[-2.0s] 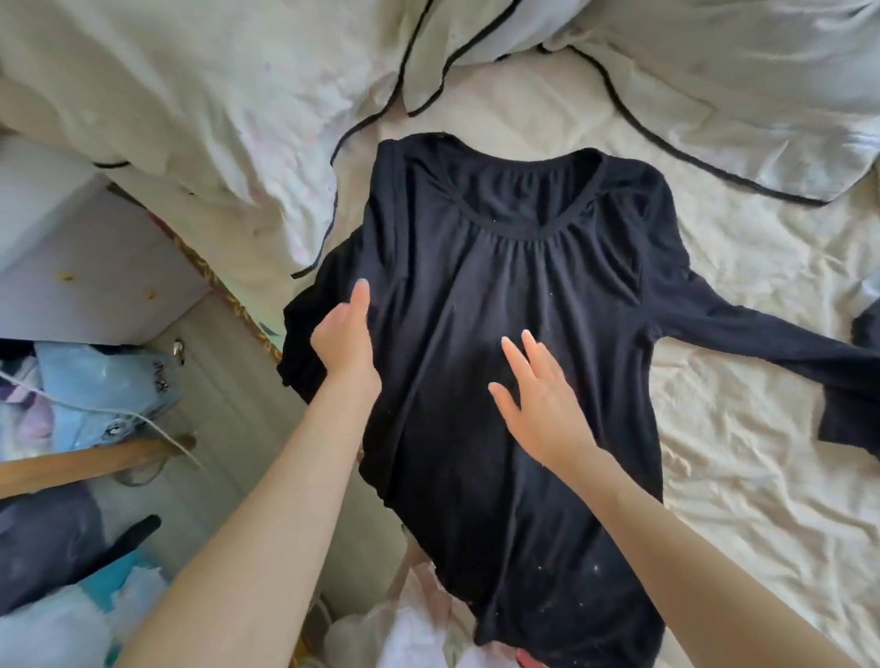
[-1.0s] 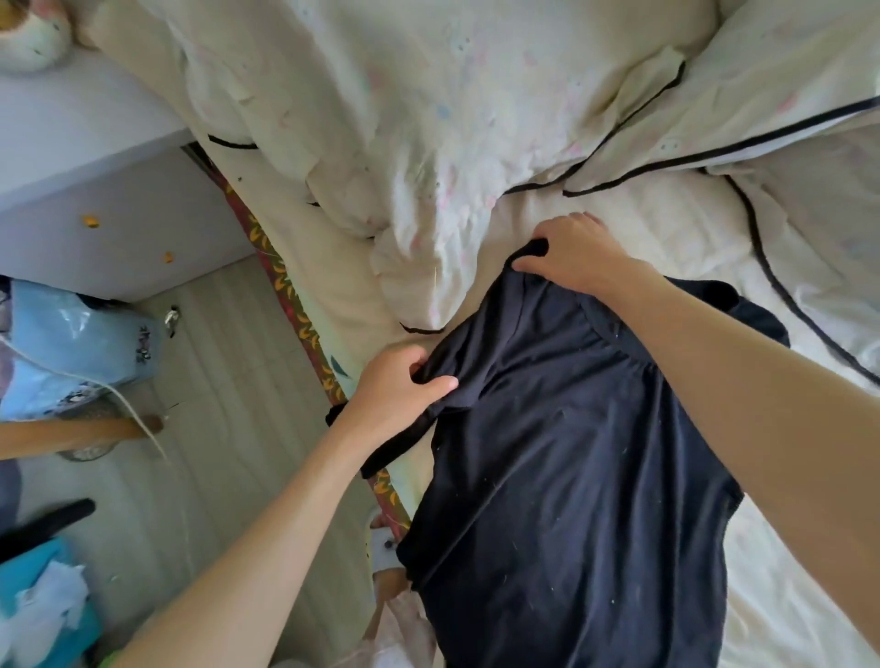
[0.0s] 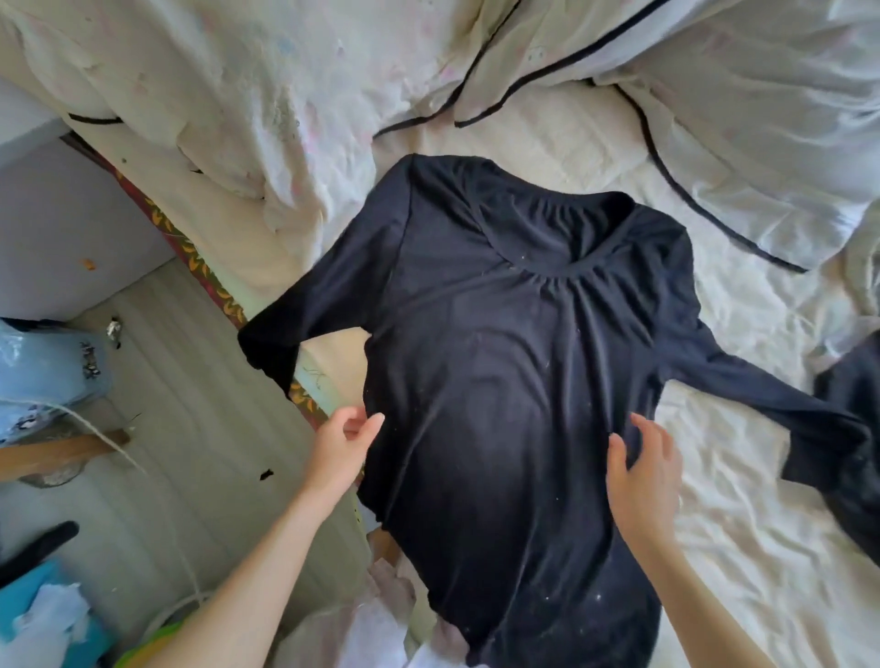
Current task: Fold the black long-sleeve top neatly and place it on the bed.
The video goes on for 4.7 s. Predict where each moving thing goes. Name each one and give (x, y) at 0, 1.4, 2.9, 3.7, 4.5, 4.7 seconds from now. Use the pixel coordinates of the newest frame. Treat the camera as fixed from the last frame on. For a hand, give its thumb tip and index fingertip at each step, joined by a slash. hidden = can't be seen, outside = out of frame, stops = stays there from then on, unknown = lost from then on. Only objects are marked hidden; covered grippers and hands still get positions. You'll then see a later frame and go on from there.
black long-sleeve top: (512, 393) (510, 435) (506, 414) (523, 394) (515, 393) (509, 401)
left hand: (379, 410)/(371, 409) (308, 557)/(303, 551) (323, 617)/(329, 612) (293, 308)/(274, 273) (288, 336)/(283, 336) (215, 297)/(218, 297)
right hand: (616, 440)/(633, 421) (718, 646)/(703, 666) outside/(665, 662) (422, 419)/(444, 364) (422, 406)/(443, 353) (420, 404)/(445, 350)

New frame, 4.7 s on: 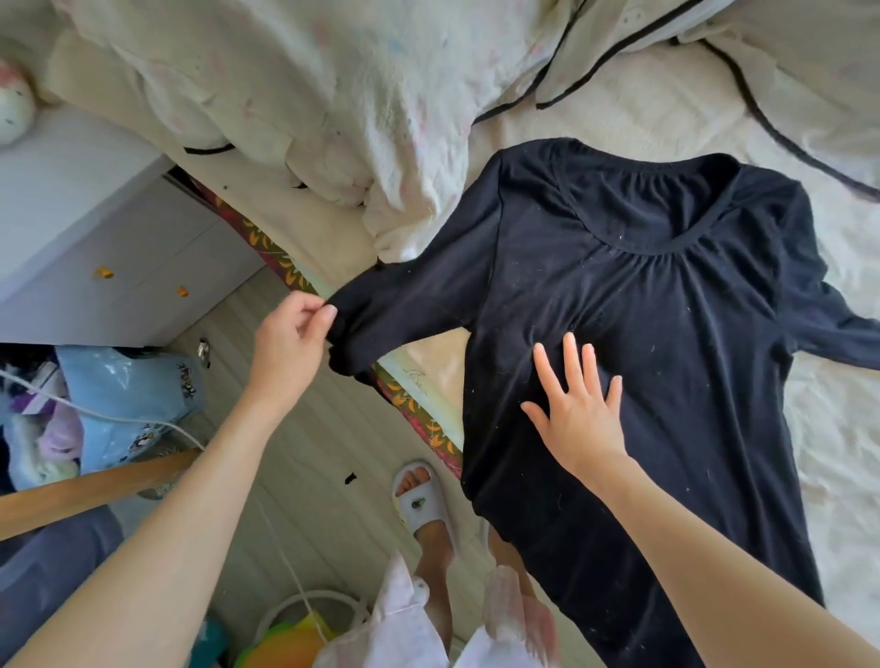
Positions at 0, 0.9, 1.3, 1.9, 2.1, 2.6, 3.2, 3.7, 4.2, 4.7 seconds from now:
black long-sleeve top: (626, 386) (633, 397) (636, 397) (651, 400) (633, 390) (643, 401) (644, 394) (630, 394) (647, 405) (641, 381)
left hand: (329, 304)/(330, 304) (421, 334)/(426, 301) (452, 336)/(439, 323) (616, 446)/(615, 408) (596, 458)/(565, 425) (662, 479)/(676, 452) (662, 447)/(665, 451) (644, 522)/(665, 495) (501, 400)/(504, 386) (470, 305)/(464, 294)
right hand: (525, 396)/(545, 339) (570, 439)/(597, 390) (574, 440)/(601, 388) (732, 471)/(721, 468) (677, 452)/(668, 454) (759, 485)/(771, 450) (820, 491)/(856, 510) (836, 496)/(831, 505) (731, 365)/(730, 349) (515, 240)/(505, 239)

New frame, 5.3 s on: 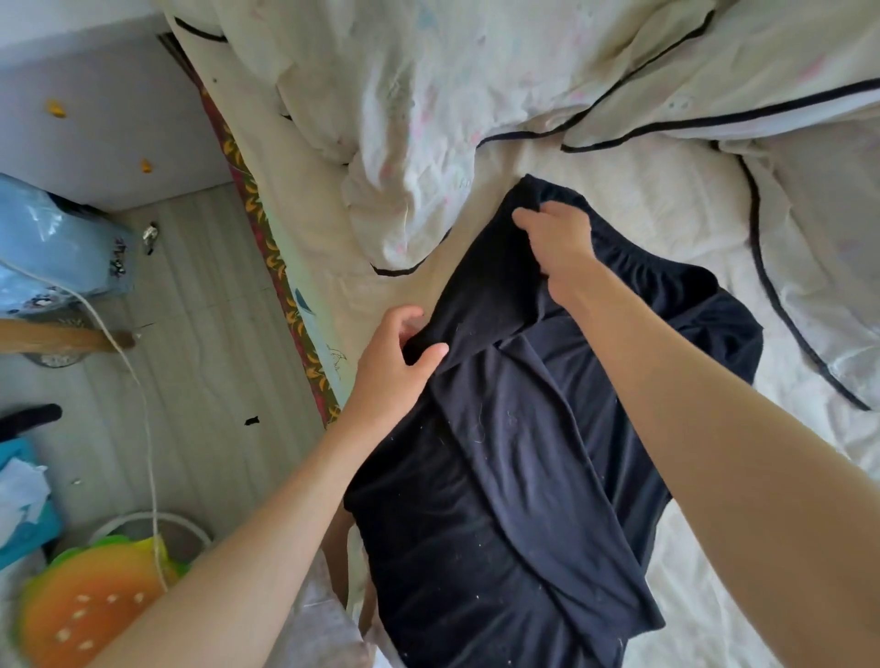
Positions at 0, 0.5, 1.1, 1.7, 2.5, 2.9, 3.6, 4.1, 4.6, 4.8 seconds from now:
black long-sleeve top: (536, 441) (531, 433) (537, 444) (535, 455) (539, 458) (537, 453) (510, 421) (565, 463) (535, 443) (606, 512)
left hand: (442, 343)/(429, 310) (445, 332)/(434, 329) (409, 368)/(395, 367) (479, 456)/(476, 479) (491, 529)/(478, 514) (519, 563)/(521, 531) (540, 578)/(565, 504) (539, 576)/(565, 501) (535, 574)/(564, 504) (581, 530)/(574, 506)
right hand: (512, 213)/(519, 229) (539, 215)/(540, 211) (584, 412)/(590, 402) (606, 596)/(607, 598) outside outside (860, 610)/outside (721, 628)/(707, 611) (769, 590)/(765, 599) (749, 609)/(742, 598)

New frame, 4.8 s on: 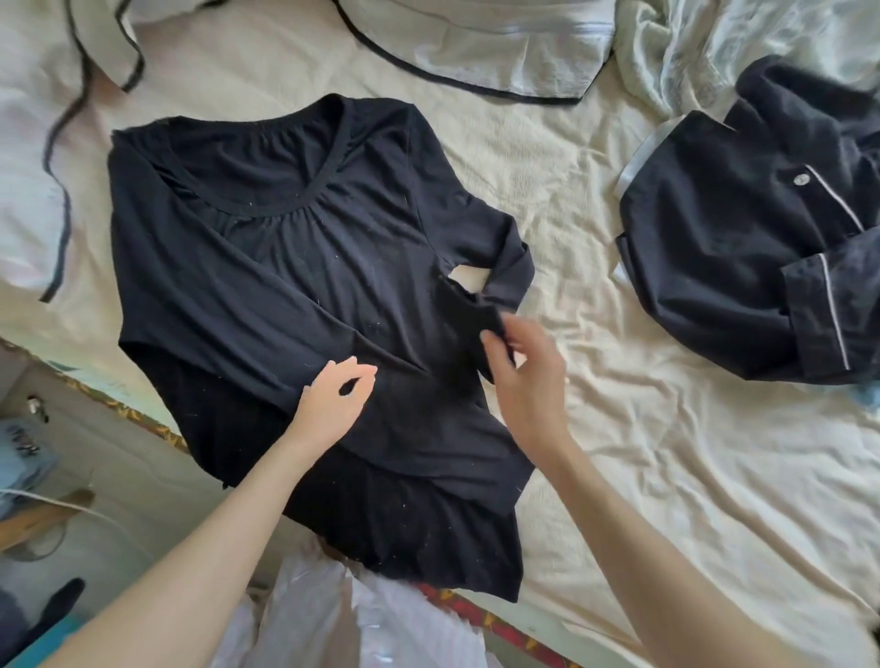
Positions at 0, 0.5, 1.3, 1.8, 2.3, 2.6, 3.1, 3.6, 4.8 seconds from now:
black long-sleeve top: (303, 344) (309, 348) (320, 351) (316, 351) (313, 346) (322, 343) (334, 337) (330, 349) (330, 349)
left hand: (370, 372)/(373, 359) (375, 418)/(370, 430) (277, 357)/(276, 333) (406, 224)/(403, 206) (336, 195)/(335, 205) (421, 182)/(399, 129) (411, 95)/(425, 101) (271, 325)/(278, 315) (228, 394)/(227, 389)
right hand: (489, 332)/(481, 328) (478, 393)/(464, 389) (411, 260)/(415, 281) (421, 271)/(436, 254) (432, 294)/(429, 278) (450, 247)/(429, 258) (476, 247)/(462, 242) (401, 394)/(397, 390) (377, 438)/(375, 422)

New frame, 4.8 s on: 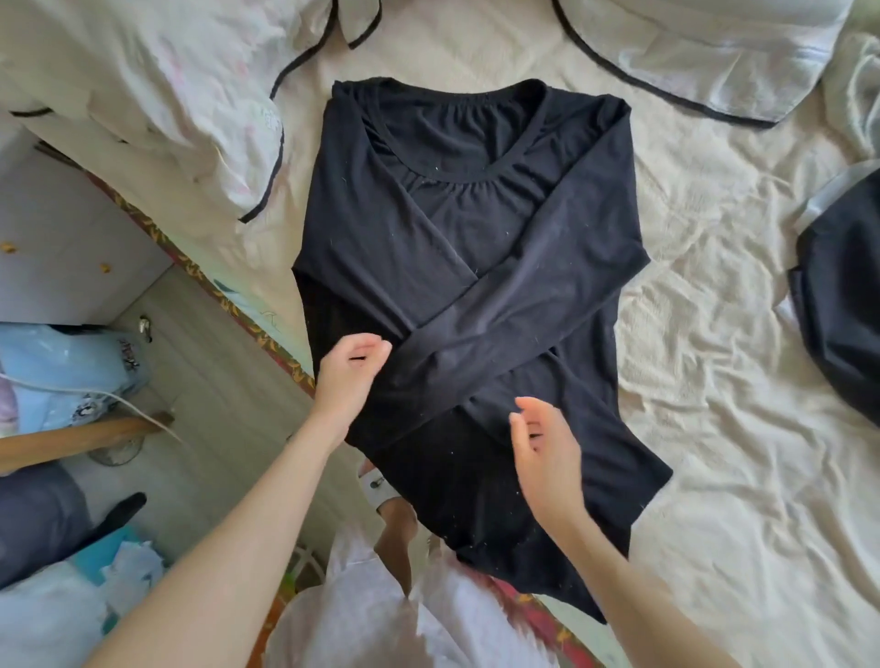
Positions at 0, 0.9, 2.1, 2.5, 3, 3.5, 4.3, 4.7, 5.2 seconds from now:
black long-sleeve top: (467, 324) (464, 328) (462, 326) (460, 361) (470, 276) (468, 244) (470, 226) (465, 224) (466, 244)
left hand: (384, 341)/(381, 337) (335, 432)/(334, 422) (346, 477)/(349, 471) (303, 508)/(314, 515) (268, 317)/(275, 310) (330, 319)/(325, 321) (297, 232)/(305, 234) (278, 117)/(279, 106) (336, 121)/(313, 85)
right hand: (514, 417)/(513, 401) (379, 472)/(374, 466) (604, 501)/(600, 508) (654, 516)/(646, 523) (704, 294)/(695, 313) (608, 301)/(632, 309) (647, 313)/(641, 343) (673, 151)/(667, 154) (622, 150)/(626, 163)

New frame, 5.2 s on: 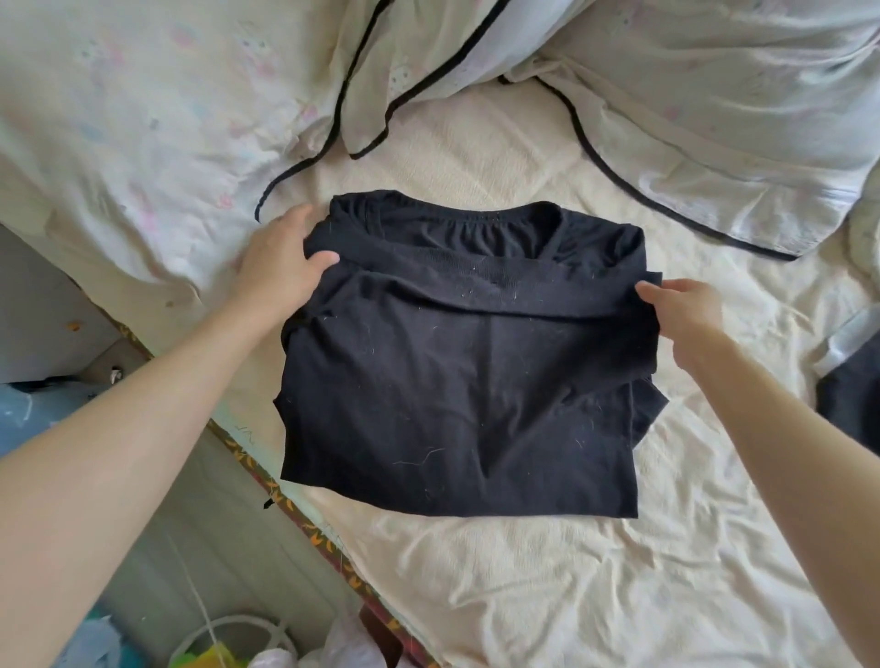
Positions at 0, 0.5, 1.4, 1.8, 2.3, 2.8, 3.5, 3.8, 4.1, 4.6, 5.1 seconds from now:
black long-sleeve top: (467, 365) (470, 349) (470, 346) (472, 349) (520, 370) (560, 342) (555, 336) (540, 359) (455, 396) (441, 381) (437, 396)
left hand: (332, 245)/(308, 202) (285, 186)/(283, 170) (316, 425)/(285, 388) (309, 448)/(287, 397) (414, 418)/(409, 370) (556, 504)/(588, 467) (530, 468)/(494, 466) (474, 475)/(444, 446) (312, 447)/(296, 405) (302, 419)/(296, 414) (287, 425)/(261, 402)
right hand: (640, 283)/(642, 293) (672, 210)/(678, 212) (522, 506)/(523, 454) (470, 511)/(473, 452) (529, 464)/(512, 447) (671, 442)/(641, 444) (620, 471)/(640, 489) (590, 521)/(585, 526) (625, 442)/(613, 450) (536, 268)/(544, 267) (548, 326)/(552, 309)

